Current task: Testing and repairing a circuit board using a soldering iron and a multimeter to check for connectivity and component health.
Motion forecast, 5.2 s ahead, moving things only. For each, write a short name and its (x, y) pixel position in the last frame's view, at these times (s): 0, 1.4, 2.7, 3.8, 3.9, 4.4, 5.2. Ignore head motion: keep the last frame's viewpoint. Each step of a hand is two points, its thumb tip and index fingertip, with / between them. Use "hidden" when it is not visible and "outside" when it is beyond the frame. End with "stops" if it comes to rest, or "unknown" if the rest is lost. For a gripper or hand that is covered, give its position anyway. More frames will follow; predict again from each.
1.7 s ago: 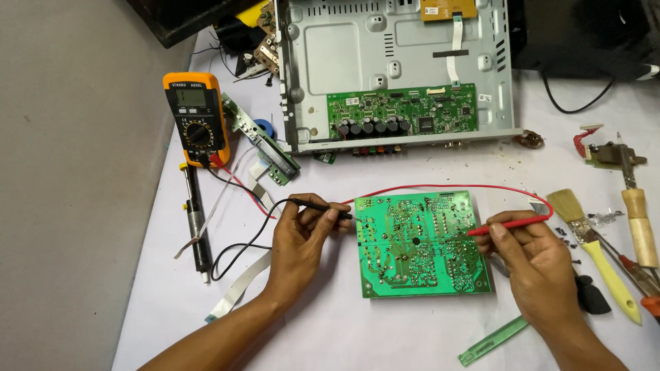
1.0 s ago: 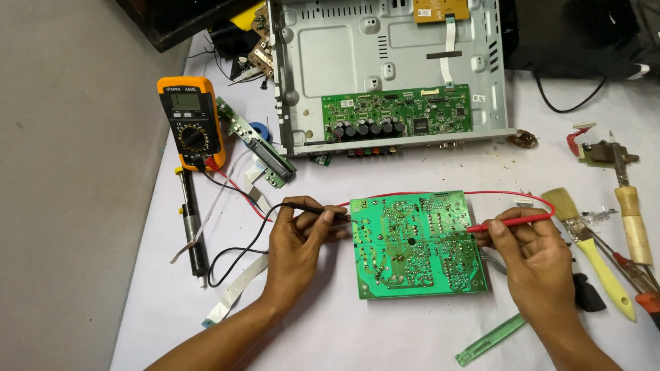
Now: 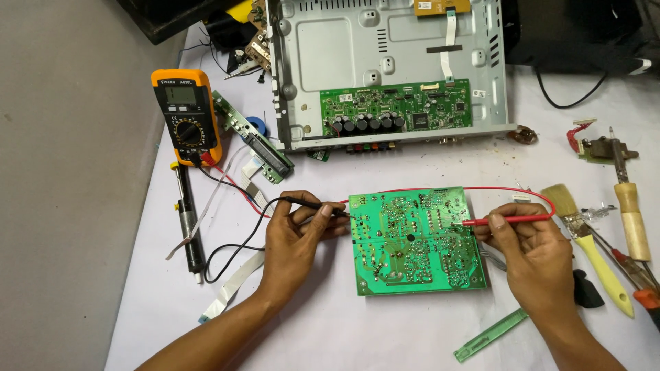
red multimeter probe: (502, 220) (506, 192) (502, 199) stops
right hand: (496, 219)/(498, 216) (492, 192)/(494, 191) (483, 195)/(491, 196) (482, 197)/(487, 197) (482, 196)/(486, 197) (483, 197)/(486, 197) (485, 195)/(493, 197)

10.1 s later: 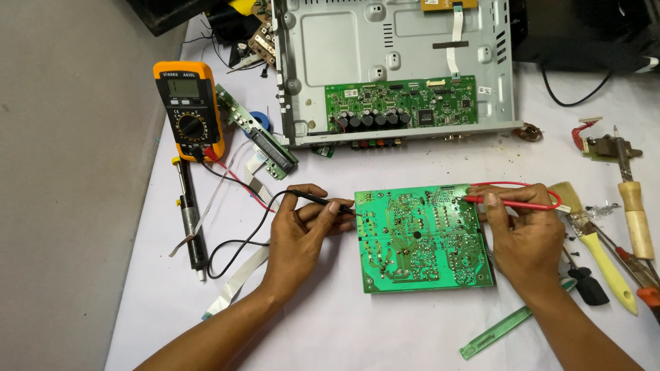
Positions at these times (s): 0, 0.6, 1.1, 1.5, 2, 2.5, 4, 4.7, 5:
green circuit board, solder side: (423, 238) (423, 238) (423, 238) (424, 239) (422, 240) (413, 231) (395, 202) stops
red multimeter probe: (505, 203) (505, 203) (504, 203) (504, 205) (507, 206) (507, 199) (474, 171) stops
black multimeter probe: (324, 201) (325, 202) (324, 202) (325, 203) (325, 205) (322, 197) (313, 173) (313, 177) (306, 175)
left hand: (333, 205)/(324, 198) (333, 205)/(324, 198) (333, 205)/(324, 198) (335, 207)/(326, 198) (334, 209)/(327, 200) (330, 197)/(320, 194) (318, 175)/(312, 171) (322, 179)/(313, 176) (313, 175)/(306, 174)
right hand: (491, 194)/(496, 199) (490, 194)/(497, 199) (491, 195)/(496, 200) (492, 198)/(496, 199) (492, 201)/(493, 199) (491, 194)/(496, 196) (462, 164)/(464, 165) (459, 169)/(465, 163) (460, 169)/(469, 167)

